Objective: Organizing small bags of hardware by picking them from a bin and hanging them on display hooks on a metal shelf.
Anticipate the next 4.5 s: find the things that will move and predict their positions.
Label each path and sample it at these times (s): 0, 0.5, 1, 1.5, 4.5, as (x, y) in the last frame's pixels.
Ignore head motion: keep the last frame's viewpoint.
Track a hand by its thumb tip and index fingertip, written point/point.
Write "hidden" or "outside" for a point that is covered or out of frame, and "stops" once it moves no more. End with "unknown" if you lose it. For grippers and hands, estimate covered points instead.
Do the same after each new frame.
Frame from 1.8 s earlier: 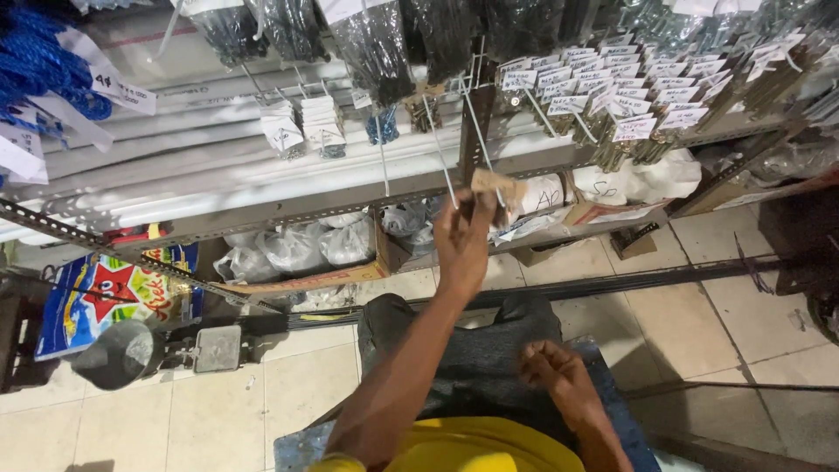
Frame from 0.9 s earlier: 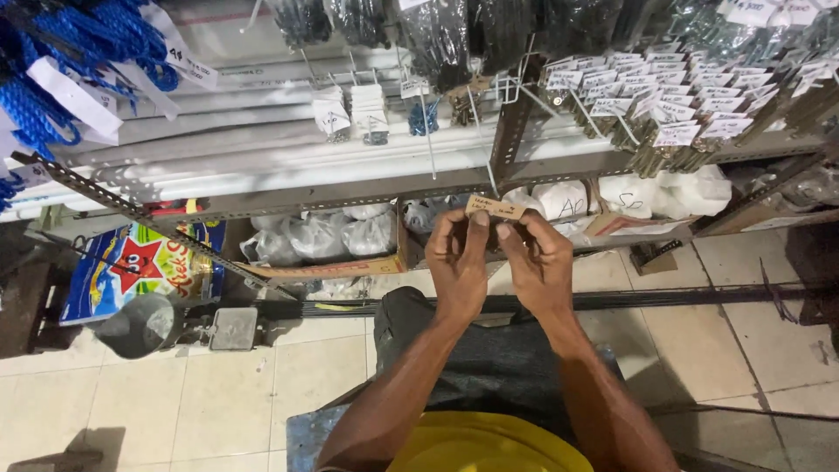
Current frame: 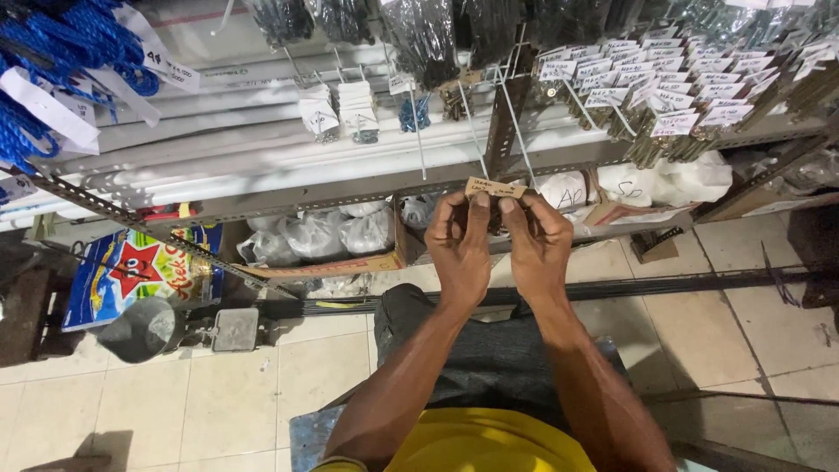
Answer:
bag of brass screws with brown card label: (496, 202) (472, 149) (463, 101) (458, 120) (458, 120)
left hand: (479, 197)/(481, 203) (464, 144)/(469, 150) (454, 99)/(451, 104) (448, 164)/(436, 155) (640, 405)/(644, 349)
right hand: (504, 199)/(497, 215) (519, 188)/(531, 167) (534, 162)/(519, 167) (546, 182)/(533, 197) (747, 388)/(763, 368)

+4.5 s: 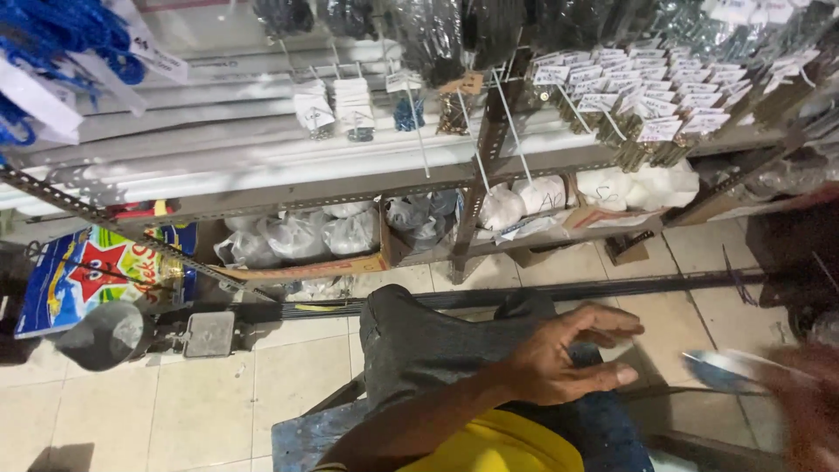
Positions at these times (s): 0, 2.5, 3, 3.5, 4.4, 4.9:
bag of brass screws with brown card label: hidden hidden hidden outside (668, 383) (509, 293)
right hand: (721, 355)/(735, 336) outside outside outside (722, 386)/(692, 371) (548, 284)/(544, 283)

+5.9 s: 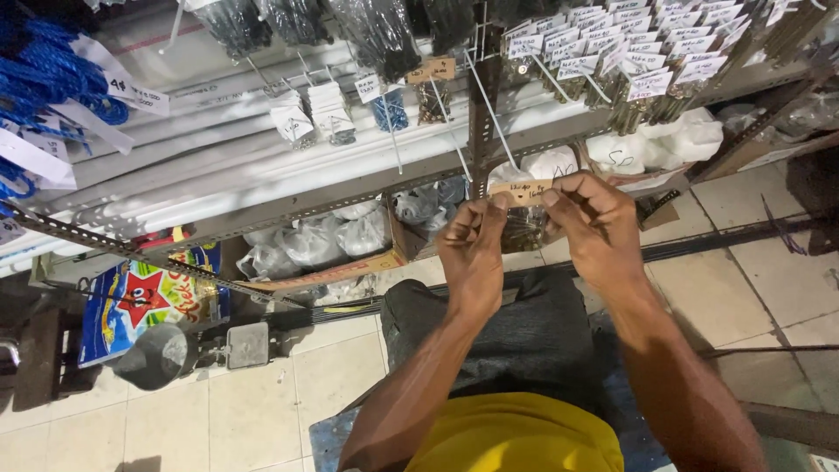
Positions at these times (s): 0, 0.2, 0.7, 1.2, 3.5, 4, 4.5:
bag of brass screws with brown card label: (520, 214) (521, 200) (513, 183) (496, 214) (435, 108) stops
left hand: (500, 190)/(511, 219) (499, 188)/(511, 210) (499, 168)/(505, 192) (478, 205)/(485, 209) (454, 254)/(447, 246) (502, 287)/(507, 277) (570, 325)/(562, 287)
right hand: (547, 195)/(540, 202) (545, 183)/(538, 192) (535, 156)/(527, 167) (521, 198)/(514, 208) unknown

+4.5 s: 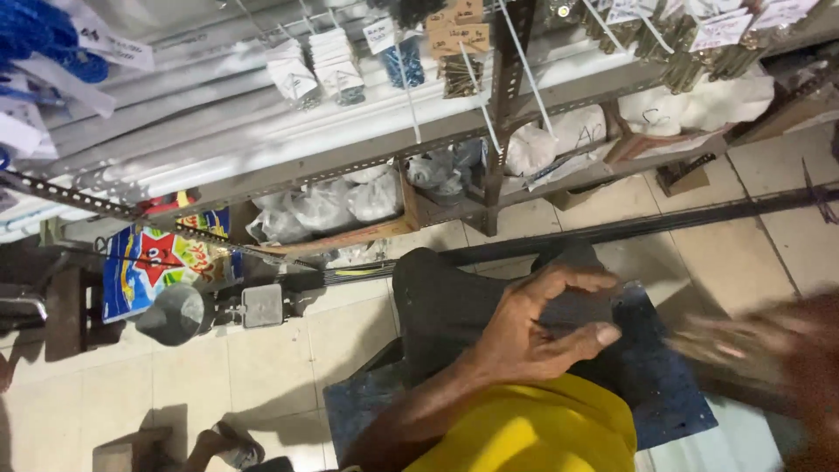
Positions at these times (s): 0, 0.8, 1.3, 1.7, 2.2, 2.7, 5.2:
bag of brass screws with brown card label: hidden (492, 185) (493, 161) (474, 87) (456, 54) (464, 71) (464, 71)
left hand: (612, 327)/(606, 284) (477, 174)/(484, 180) (478, 159)/(480, 163) (461, 98)/(467, 106) (451, 63)/(452, 70) (461, 134)/(456, 129) (833, 388)/(836, 372)

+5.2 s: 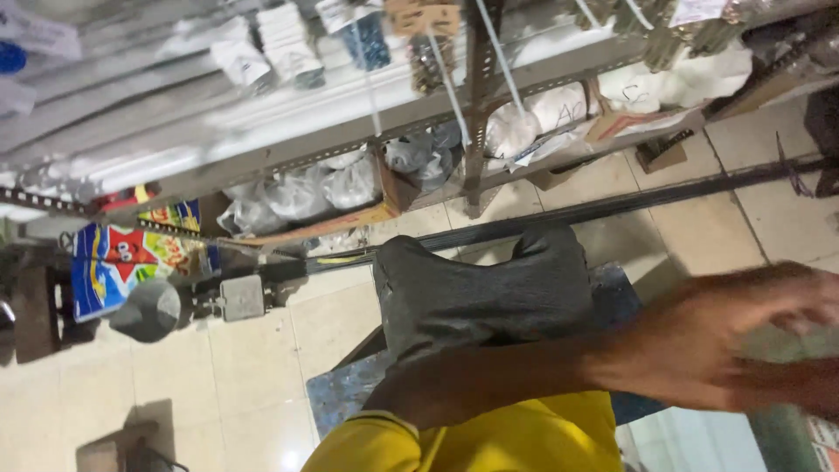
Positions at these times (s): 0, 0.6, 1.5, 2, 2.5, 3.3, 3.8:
bag of brass screws with brown card label: hidden (504, 218) (468, 173) (460, 149) (440, 89) (423, 38) (431, 62)
left hand: (799, 376)/(801, 358) (484, 215)/(491, 221) (438, 166)/(450, 161) (440, 140)/(447, 139) (429, 90)/(433, 91) (381, 52)/(403, 67) (419, 86)/(401, 82)
right hand: (734, 320)/(720, 299) (539, 190)/(533, 196) (497, 158)/(492, 149) (477, 173)/(477, 136) (465, 158)/(449, 93) (441, 106)/(439, 49) (459, 138)/(453, 77)

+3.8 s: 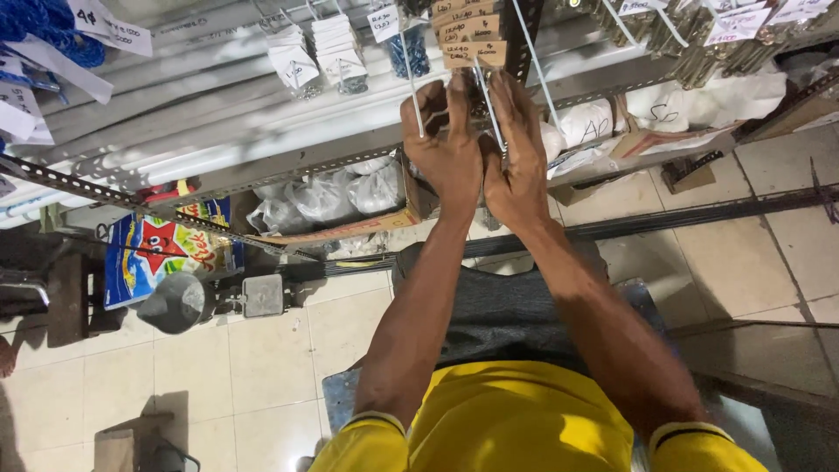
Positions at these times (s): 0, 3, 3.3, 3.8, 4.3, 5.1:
bag of blue screws with white label: hidden (811, 325) (598, 236) (574, 192) (559, 151) (557, 145)
left hand: (462, 90)/(446, 86) (787, 337)/(797, 314) (579, 228)/(583, 241) (556, 181)/(561, 192) (541, 147)/(539, 143) (537, 145)/(535, 143)
right hand: (496, 142)/(496, 83) (786, 290)/(778, 282) (621, 209)/(619, 194) (596, 176)/(598, 178) (584, 130)/(580, 141) (575, 122)/(580, 123)

